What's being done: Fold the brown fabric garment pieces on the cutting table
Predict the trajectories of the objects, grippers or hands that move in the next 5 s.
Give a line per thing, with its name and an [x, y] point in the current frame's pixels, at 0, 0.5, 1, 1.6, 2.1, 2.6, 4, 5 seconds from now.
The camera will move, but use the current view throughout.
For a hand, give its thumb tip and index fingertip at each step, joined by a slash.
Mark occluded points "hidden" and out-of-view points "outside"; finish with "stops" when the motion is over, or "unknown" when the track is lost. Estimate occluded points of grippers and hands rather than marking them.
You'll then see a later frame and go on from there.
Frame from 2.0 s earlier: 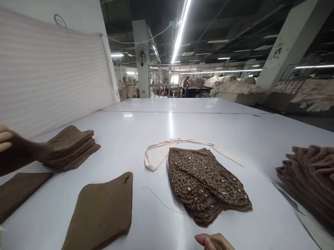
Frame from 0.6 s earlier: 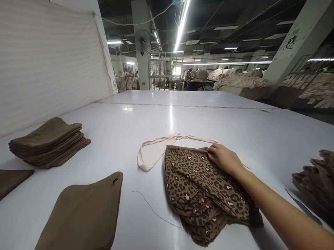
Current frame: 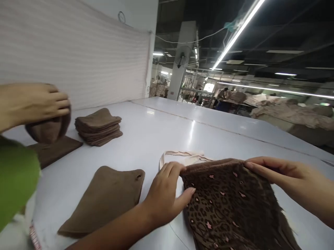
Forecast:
leopard-print fabric piece with brown reverse: [235, 205] [174, 172] [159, 193] [166, 197] [161, 197] [168, 198] outside outside
left hand: [192, 191]/[189, 174] [144, 142]/[152, 143] [140, 163]/[147, 149] [146, 163]/[148, 169] [144, 169]/[142, 171] [147, 160]/[148, 163] outside outside
right hand: [235, 160]/[236, 166] [207, 147]/[202, 148] [166, 156]/[160, 150] [152, 176]/[151, 169] unknown

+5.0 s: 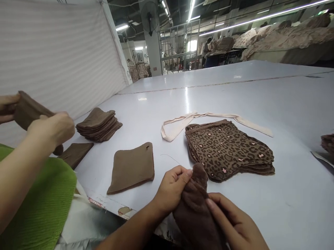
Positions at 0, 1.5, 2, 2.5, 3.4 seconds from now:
leopard-print fabric piece with brown reverse: [196, 215] [236, 219] [217, 205] [232, 206] [214, 208]
left hand: [191, 168]/[190, 181] [217, 199]/[205, 216] [206, 186]/[198, 195] [231, 236]/[216, 237] [202, 192]/[196, 202]

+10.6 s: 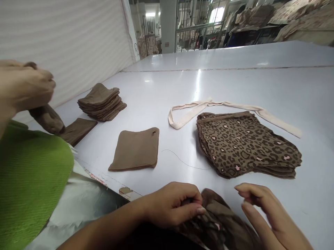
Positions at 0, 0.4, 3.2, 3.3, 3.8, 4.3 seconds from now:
leopard-print fabric piece with brown reverse: [217, 224] [216, 218] [233, 223] [232, 222] [218, 219] [225, 215]
left hand: [205, 213]/[197, 215] [208, 222]/[200, 222] [227, 223]/[216, 220] [223, 219]/[214, 219] [194, 199]/[200, 208] [192, 194]/[198, 199]
right hand: [233, 204]/[229, 197] [222, 212]/[225, 221] [227, 188]/[228, 206] [226, 188]/[226, 203] [224, 203]/[228, 218] [237, 197]/[230, 178]

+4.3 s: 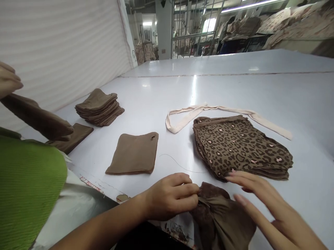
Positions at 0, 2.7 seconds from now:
left hand: [190, 199]/[195, 203] [215, 213]/[206, 214]
right hand: [233, 200]/[226, 182] [222, 194]/[220, 214]

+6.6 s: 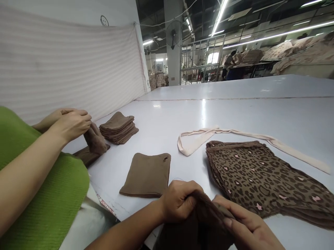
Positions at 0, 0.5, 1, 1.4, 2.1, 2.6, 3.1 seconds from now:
leopard-print fabric piece with brown reverse: [196, 226] [182, 217] [188, 219] [194, 194] [196, 196] [197, 206] [193, 202]
left hand: [200, 196]/[203, 204] [193, 182]/[197, 181] [205, 190]/[206, 198] [202, 159]/[198, 172] [203, 168]/[200, 167] [206, 168]/[200, 170] [209, 167]/[202, 169]

